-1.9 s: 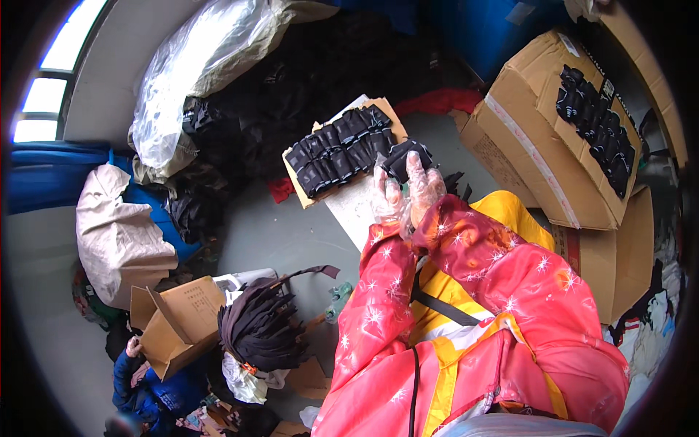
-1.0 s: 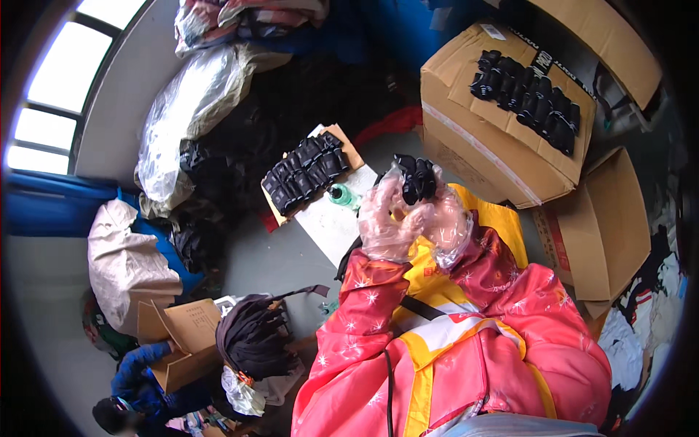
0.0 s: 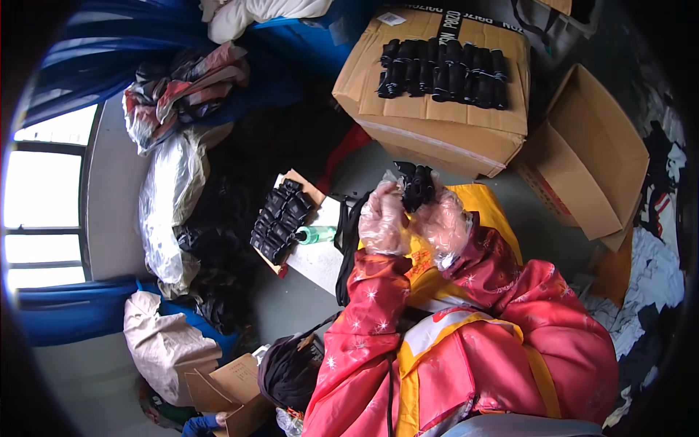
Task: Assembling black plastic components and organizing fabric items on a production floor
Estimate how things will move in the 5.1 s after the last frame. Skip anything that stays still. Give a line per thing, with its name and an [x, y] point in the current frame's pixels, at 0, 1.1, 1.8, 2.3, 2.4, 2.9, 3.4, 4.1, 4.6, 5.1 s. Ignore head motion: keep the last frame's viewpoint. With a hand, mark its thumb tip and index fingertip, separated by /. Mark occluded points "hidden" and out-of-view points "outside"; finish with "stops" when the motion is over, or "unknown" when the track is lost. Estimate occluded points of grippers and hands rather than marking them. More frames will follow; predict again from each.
bunch of folded black fabric pieces: [416, 185] [409, 188] [409, 215] [407, 224] [404, 222] [391, 221] [407, 228] [437, 210] [423, 220] [368, 247]
left hand: [395, 198]/[394, 186] [401, 207]/[383, 187] [382, 207]/[386, 188] [386, 215]/[384, 197] [386, 218]/[385, 196] [363, 214]/[359, 199] [401, 232]/[394, 212] [409, 225]/[398, 198] [426, 239]/[408, 212] [368, 267]/[354, 239]
right hand: [434, 175]/[412, 173] [424, 184]/[401, 185] [413, 232]/[402, 197] [411, 245]/[401, 202] [408, 244]/[395, 204] [391, 241]/[391, 216] [397, 250]/[390, 231] [428, 223]/[429, 207] [420, 227]/[415, 214] [381, 261]/[366, 243]

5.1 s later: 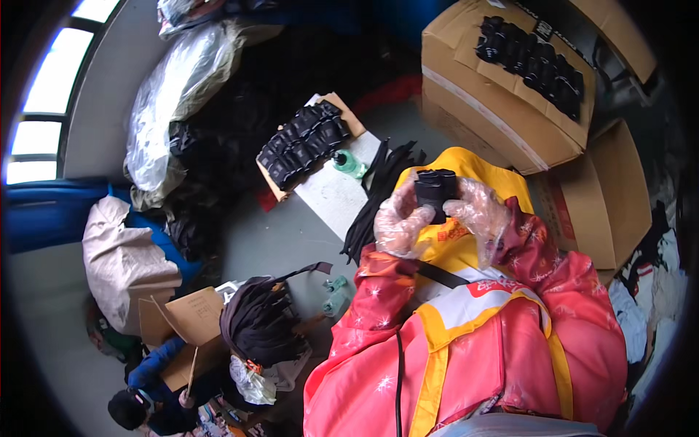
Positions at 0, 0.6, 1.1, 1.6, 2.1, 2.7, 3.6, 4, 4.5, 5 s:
bunch of folded black fabric pieces: [436, 190] [447, 195] [462, 194] [435, 181] [428, 174] [439, 164] [424, 149] [421, 146] [335, 114] [332, 123]
folded black fabric piece: hidden hidden hidden [411, 212] [308, 164] [319, 150] stops
left hand: [429, 212]/[418, 178] [429, 218]/[430, 192] [448, 225]/[445, 199] [410, 227]/[407, 202] [310, 167]/[305, 160] [322, 151]/[305, 152] [323, 151]/[312, 146] [327, 150]/[323, 133] [326, 135]/[321, 128] [329, 138]/[327, 136]
right hand: [449, 209]/[433, 186] [457, 207]/[442, 189] [457, 199]/[449, 186] [431, 186]/[426, 182] [427, 171]/[425, 170] [438, 160]/[435, 165] [421, 144]/[423, 144] [415, 145]/[418, 146] [332, 117]/[332, 112] [332, 131]/[329, 129]

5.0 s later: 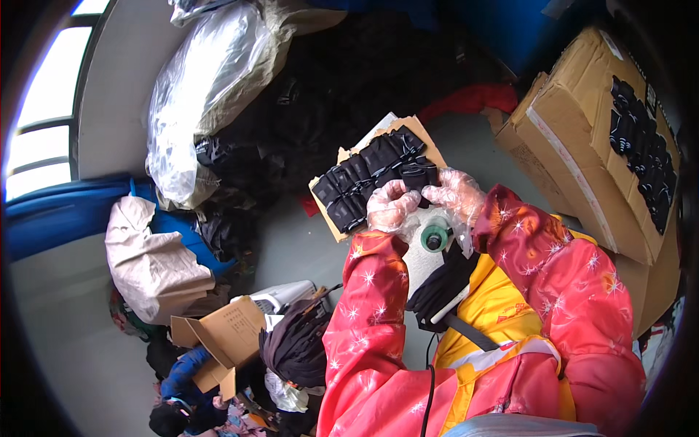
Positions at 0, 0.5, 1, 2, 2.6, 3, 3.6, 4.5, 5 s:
bunch of folded black fabric pieces: [421, 175] [418, 147] [435, 139] [503, 203] [504, 206] [508, 197] [517, 149] [362, 315] hidden
left hand: [414, 193]/[410, 187] [386, 162]/[379, 159] [333, 193]/[323, 194] [356, 209]/[346, 210] [331, 189]/[321, 190] [335, 186]/[331, 183] [379, 232]/[367, 219] [364, 337]/[352, 327] [364, 316]/[358, 307]
right hand: [423, 192]/[416, 183] [418, 154]/[418, 142] [432, 146]/[435, 141] [503, 207]/[505, 200] [503, 210]/[506, 199] [510, 205]/[511, 201] [520, 163]/[518, 138] [375, 315]/[365, 294] [491, 182]/[469, 168]

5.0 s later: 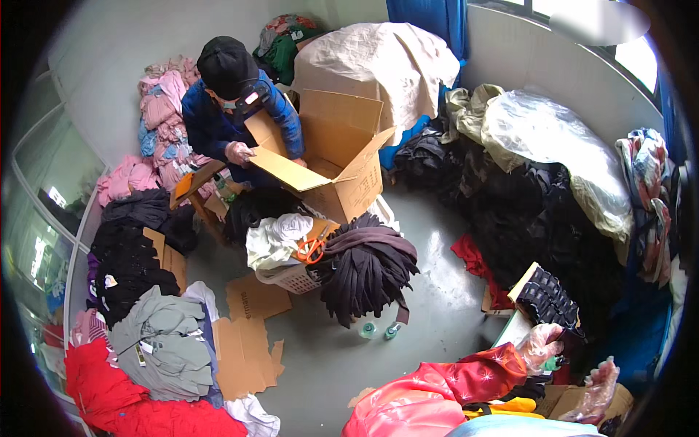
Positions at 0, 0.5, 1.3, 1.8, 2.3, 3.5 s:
left hand: [559, 345]/[565, 339] [527, 337]/[527, 330] [555, 298]/[552, 291] [547, 301]/[541, 295] [551, 300]/[548, 295] [541, 291]/[539, 281]
right hand: [614, 365]/[610, 357] outside/[571, 432] outside outside outside outside

